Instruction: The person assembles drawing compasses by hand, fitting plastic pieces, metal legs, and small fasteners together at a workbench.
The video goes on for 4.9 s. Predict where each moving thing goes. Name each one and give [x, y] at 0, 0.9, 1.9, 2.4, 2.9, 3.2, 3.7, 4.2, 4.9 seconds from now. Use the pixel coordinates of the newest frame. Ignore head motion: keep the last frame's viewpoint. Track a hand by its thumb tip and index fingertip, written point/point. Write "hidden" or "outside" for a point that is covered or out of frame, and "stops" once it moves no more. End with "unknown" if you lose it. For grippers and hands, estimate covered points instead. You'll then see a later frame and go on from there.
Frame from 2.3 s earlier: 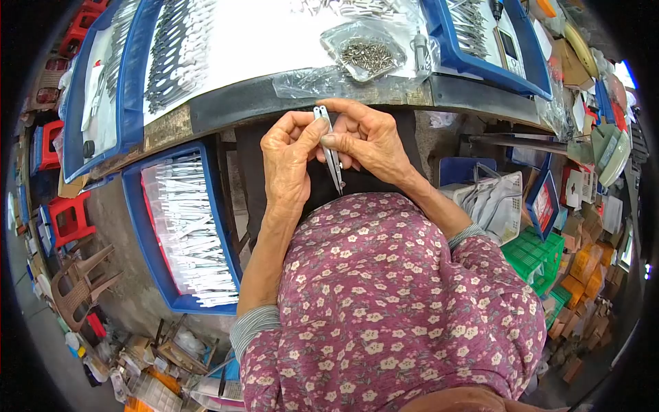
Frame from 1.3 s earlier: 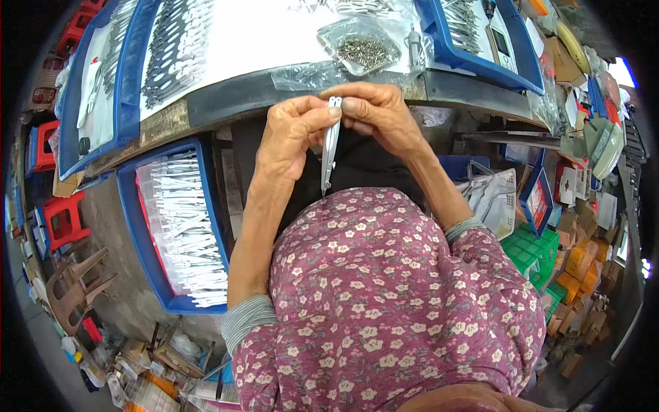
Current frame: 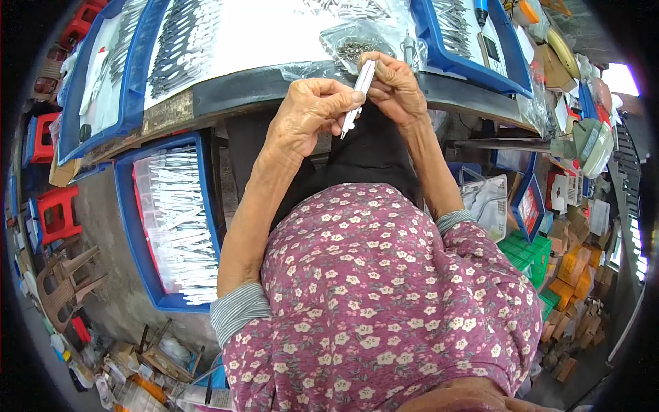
silver metal compass legs: [357, 97] [354, 65] [351, 59] [355, 61] [356, 59] [351, 57] [355, 53] [355, 52] [350, 47]
white plastic compass head: hidden hidden hidden hidden hidden hidden outside outside [394, 2]
left hand: [362, 93]/[360, 101] [355, 65]/[353, 62] [349, 64]/[349, 59] [357, 66]/[355, 58] [357, 64]/[358, 57] [352, 61]/[351, 56] [352, 57]/[352, 56] [352, 57]/[352, 54] [348, 49]/[347, 46]
right hand: [381, 61]/[361, 60] [366, 59]/[359, 58] [362, 10]/[355, 0] [367, 13]/[365, 3] [369, 11]/[368, 3] [371, 8]/[369, 1] outside outside outside

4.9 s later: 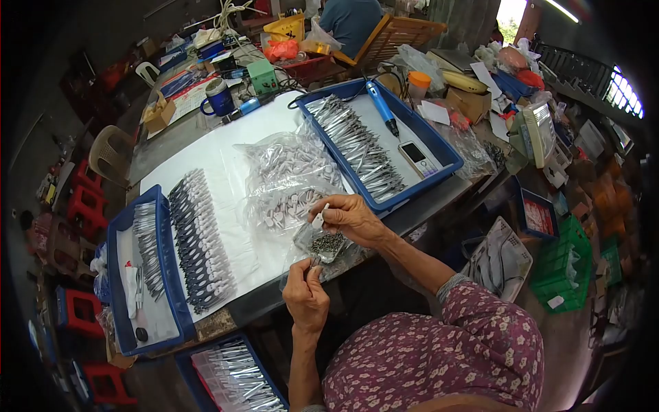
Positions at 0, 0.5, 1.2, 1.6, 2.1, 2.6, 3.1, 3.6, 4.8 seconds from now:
white plastic compass head: [319, 218] [323, 237] stops
right hand: [325, 212]/[312, 212] [331, 230]/[316, 231] [331, 232]/[318, 233] [328, 233]/[316, 233] stops

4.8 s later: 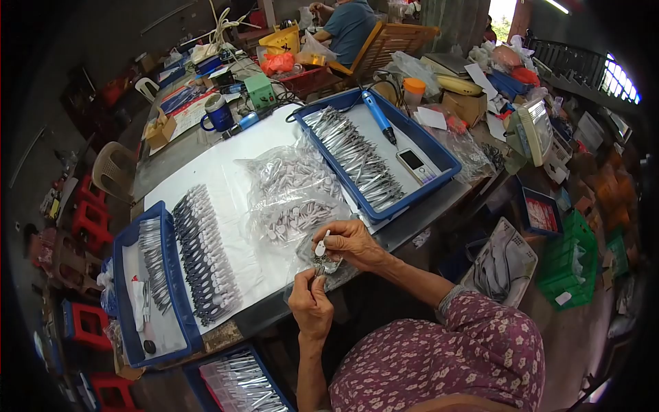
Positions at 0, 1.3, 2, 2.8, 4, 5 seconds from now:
silver metal compass legs: [316, 273] [315, 273] [309, 275] [307, 274] [307, 298] hidden
white plastic compass head: [321, 247] [318, 250] [315, 251] [314, 258] [314, 292] [313, 294]
left hand: [317, 276]/[316, 274] [314, 277]/[314, 276] [309, 279]/[308, 276] [310, 277]/[305, 273] [309, 298]/[306, 294] [310, 299]/[306, 296]
right hand: [327, 240]/[315, 240] [324, 243]/[313, 244] [319, 242]/[310, 241] [318, 248]/[309, 249] [320, 295]/[314, 288] [319, 296]/[313, 290]

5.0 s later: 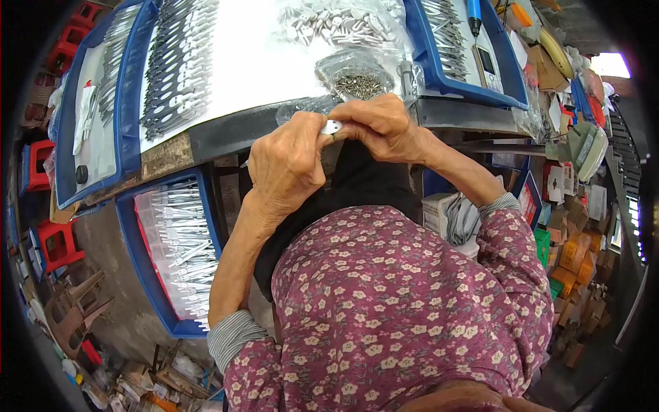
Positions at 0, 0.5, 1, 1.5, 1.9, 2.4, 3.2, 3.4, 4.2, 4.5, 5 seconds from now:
white plastic compass head: [332, 127] [334, 125] [339, 112] [327, 96] [329, 90] [318, 92] [318, 85] [314, 84] [313, 88] [320, 92] [323, 93]
left hand: [322, 132]/[321, 125] [319, 132]/[317, 128] [336, 117]/[332, 119] [320, 104]/[317, 95] [319, 100]/[313, 92] [315, 105]/[305, 99] [326, 92]/[315, 90] [324, 89]/[312, 87] [323, 94]/[311, 92] [330, 97]/[316, 94] [332, 100]/[320, 96]
right hand: [338, 134]/[335, 121] [341, 129]/[332, 116] [347, 120]/[337, 104] [344, 40]/[345, 38] [344, 35]/[341, 28] [350, 34]/[351, 31] [358, 35]/[352, 41] [354, 43]/[348, 50] [377, 43]/[374, 42] [360, 87]/[357, 78] [359, 85]/[359, 79]

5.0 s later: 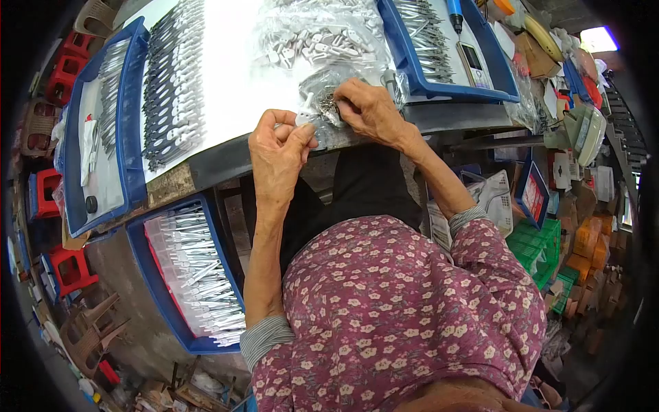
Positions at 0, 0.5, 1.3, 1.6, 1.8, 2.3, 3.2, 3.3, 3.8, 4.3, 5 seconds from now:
silver metal compass legs: hidden hidden hidden hidden hidden hidden [327, 131] [327, 131] [311, 127] [309, 130] [318, 127]
white plastic compass head: [304, 117] [319, 106] [326, 101] [327, 104] [328, 104] [331, 104] [336, 106] [335, 107] [316, 104] [313, 106] [322, 103]
left hand: [312, 123]/[301, 120] [326, 114]/[316, 112] [329, 113]/[321, 111] [328, 115]/[320, 110] [326, 116]/[318, 110] [333, 115]/[325, 111] [330, 105]/[331, 113] [329, 107]/[332, 113] [311, 105]/[314, 112] [310, 106]/[312, 113] [320, 108]/[321, 110]

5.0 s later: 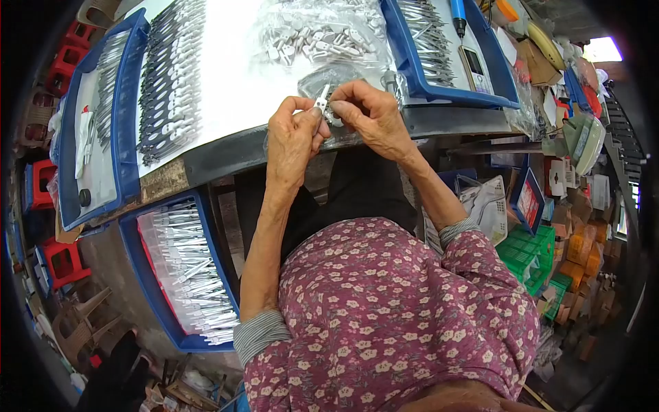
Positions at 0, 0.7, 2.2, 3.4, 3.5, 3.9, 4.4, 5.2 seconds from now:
white plastic compass head: [321, 102] [322, 105] [344, 106] [339, 119] [336, 119] [325, 130] [310, 144] [236, 144]
left hand: [319, 107]/[320, 109] [321, 113]/[320, 109] [344, 112]/[338, 116] [319, 106]/[321, 114] [329, 108]/[326, 114] [336, 116]/[326, 118] [311, 149]/[306, 146] [240, 161]/[245, 133]
right hand: [334, 105]/[334, 104] [336, 110]/[337, 106] [348, 108]/[339, 101] [355, 112]/[349, 115] [346, 108]/[339, 112] [330, 113]/[326, 109] [310, 133]/[311, 134] [273, 157]/[252, 149]

